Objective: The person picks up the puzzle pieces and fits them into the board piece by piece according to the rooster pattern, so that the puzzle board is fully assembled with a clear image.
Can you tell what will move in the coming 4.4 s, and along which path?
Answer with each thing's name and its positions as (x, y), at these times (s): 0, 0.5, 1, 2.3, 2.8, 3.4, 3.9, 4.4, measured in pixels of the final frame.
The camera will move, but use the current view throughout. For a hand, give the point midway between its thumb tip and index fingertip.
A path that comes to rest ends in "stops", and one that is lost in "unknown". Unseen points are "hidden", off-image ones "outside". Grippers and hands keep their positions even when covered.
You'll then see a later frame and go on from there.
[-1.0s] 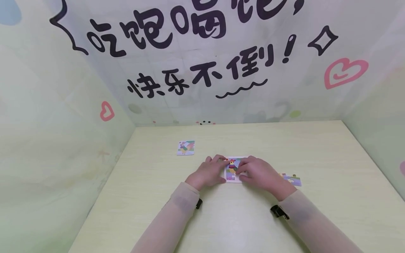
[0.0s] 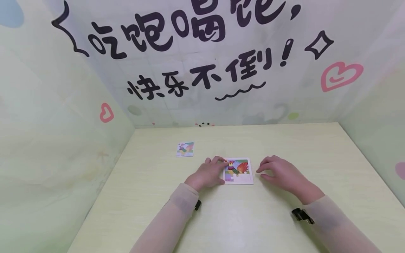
yellow and purple puzzle piece: hidden hidden hidden (278, 178) (275, 177) (270, 177) (267, 176) (258, 178)
right hand: (262, 177) (271, 176) (278, 179) (281, 183) (279, 182) (275, 183) (271, 183) (262, 184)

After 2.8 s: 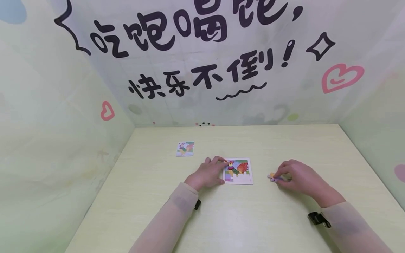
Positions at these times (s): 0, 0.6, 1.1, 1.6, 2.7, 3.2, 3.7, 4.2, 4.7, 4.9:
yellow and purple puzzle piece: (275, 177) (270, 178) (267, 177) (258, 179) (241, 178) (237, 178) stops
right hand: (278, 183) (275, 184) (271, 183) (262, 184) (242, 183) (240, 181) (240, 182) (243, 181) (257, 179) (261, 178)

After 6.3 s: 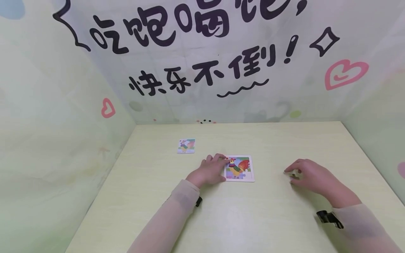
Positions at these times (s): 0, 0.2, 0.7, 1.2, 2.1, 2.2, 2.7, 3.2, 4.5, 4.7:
purple and green corner puzzle piece: (295, 179) (295, 179) (295, 181) (294, 180) (287, 179) (285, 178) (276, 176) (267, 176) (250, 175) (249, 175)
right hand: (289, 180) (292, 181) (294, 184) (295, 183) (289, 181) (288, 180) (278, 178) (270, 178) (254, 178) (252, 178)

